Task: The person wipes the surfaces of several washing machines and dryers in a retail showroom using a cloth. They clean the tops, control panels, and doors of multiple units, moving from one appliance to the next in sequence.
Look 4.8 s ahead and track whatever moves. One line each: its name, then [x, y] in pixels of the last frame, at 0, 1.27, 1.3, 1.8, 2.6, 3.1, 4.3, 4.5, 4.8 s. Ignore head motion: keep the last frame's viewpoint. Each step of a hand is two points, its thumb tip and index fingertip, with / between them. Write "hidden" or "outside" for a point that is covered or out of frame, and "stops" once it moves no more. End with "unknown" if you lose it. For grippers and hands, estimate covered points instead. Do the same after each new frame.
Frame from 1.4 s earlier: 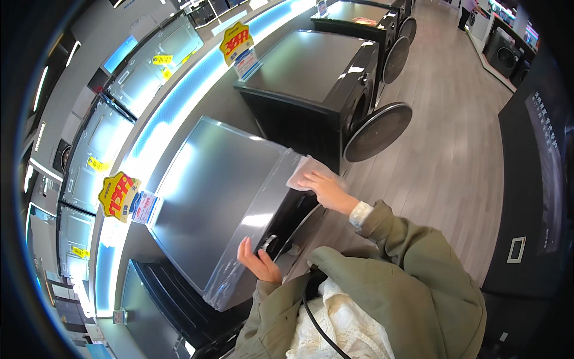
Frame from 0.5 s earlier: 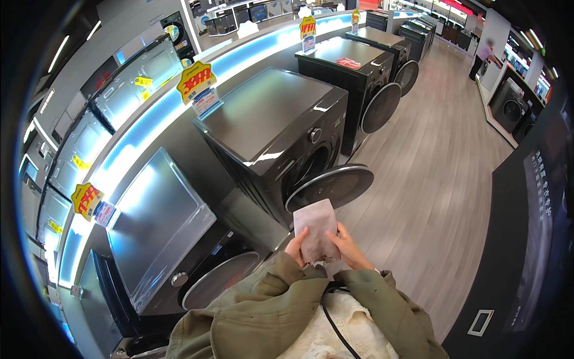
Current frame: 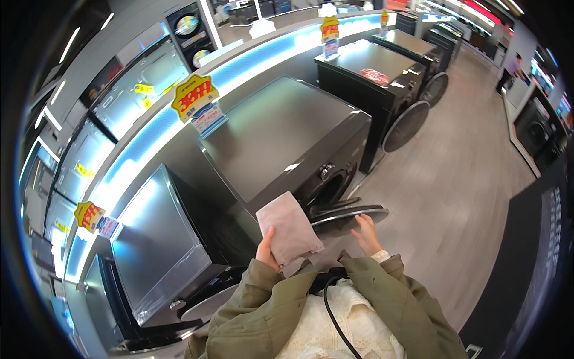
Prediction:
pale pink cleaning cloth: [289, 229] [282, 243] [282, 241] [280, 223] [262, 174] [265, 175] [270, 156] [251, 180] [251, 179]
round dark washing machine door: [345, 218] [325, 210] [325, 210] [327, 208] [325, 207] [338, 186] stops
left hand: [270, 228]/[283, 224] [266, 253]/[272, 245] unknown
right hand: [355, 214]/[357, 213] [352, 182]/[347, 189] [352, 182]/[347, 189] [352, 181]/[347, 191] [350, 183]/[350, 178] [252, 190]/[248, 170] [269, 167]/[257, 164] [246, 195]/[233, 192] [249, 195]/[236, 185]

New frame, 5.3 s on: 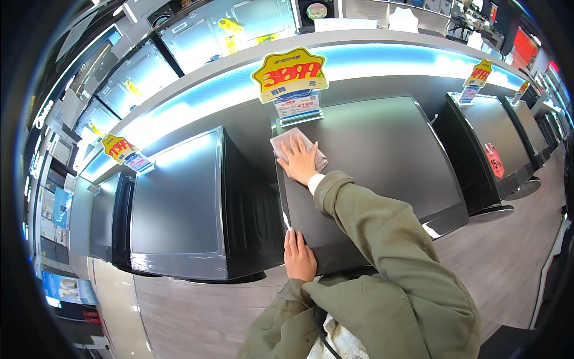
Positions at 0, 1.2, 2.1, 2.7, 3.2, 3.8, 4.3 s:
pale pink cleaning cloth: [299, 151] [397, 172] [361, 175] [411, 162] [313, 178] [368, 145] [419, 125]
right hand: [281, 162]/[283, 144] [381, 173]/[384, 158] [354, 186]/[346, 172] [399, 162]/[401, 149] [309, 189]/[297, 180] [360, 152]/[352, 142] [410, 122]/[413, 115]

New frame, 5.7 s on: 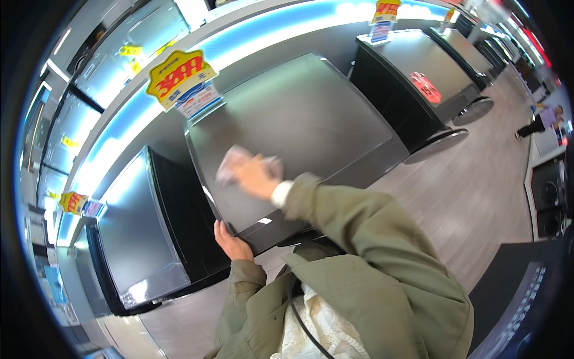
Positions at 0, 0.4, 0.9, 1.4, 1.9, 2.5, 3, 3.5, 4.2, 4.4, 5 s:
pale pink cleaning cloth: [248, 167] [246, 227] [376, 156] [423, 226] [475, 247] [499, 185] [482, 145] [468, 97] [457, 89] [451, 82] [464, 83]
left hand: [231, 236]/[222, 221] [232, 246]/[227, 238] [231, 245]/[225, 234] [370, 245]/[380, 235] [476, 235]/[474, 234] [499, 181]/[496, 171] [482, 146]/[474, 134] [478, 123]/[468, 115] [455, 118]/[447, 111] [447, 118]/[441, 110] [439, 110]/[436, 101]
right hand: [244, 180]/[233, 171] [237, 237]/[229, 229] [371, 165]/[364, 150] [440, 220]/[420, 212] [487, 243]/[477, 235] [505, 184]/[500, 176] [487, 144]/[480, 137] [472, 99]/[466, 90] [449, 90]/[450, 78] [443, 81]/[444, 70] [462, 91]/[458, 82]

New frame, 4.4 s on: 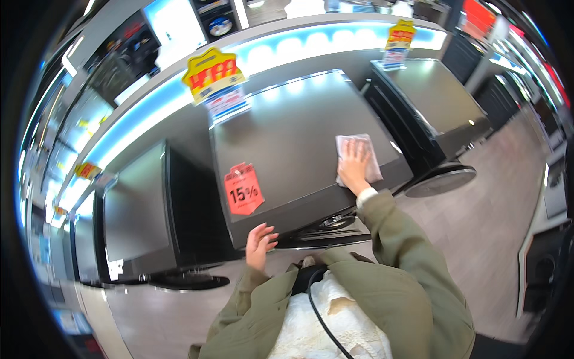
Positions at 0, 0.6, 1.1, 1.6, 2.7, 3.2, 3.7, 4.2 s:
pale pink cleaning cloth: [357, 160] [378, 164] [345, 112] [331, 85] [299, 94] [295, 141] [292, 157] [243, 161]
left hand: [266, 238]/[264, 224] [261, 223]/[260, 210] [258, 220]/[246, 205] [258, 224]/[248, 209] [259, 221]/[251, 208] [258, 218]/[251, 206] [257, 221]/[249, 209] [253, 223]/[247, 211]
right hand: [340, 159]/[347, 141] [369, 178]/[365, 163] [336, 124]/[331, 109] [318, 90]/[321, 78] [285, 106]/[287, 89] [295, 159]/[281, 150] [288, 176]/[274, 166] [235, 177]/[229, 173]

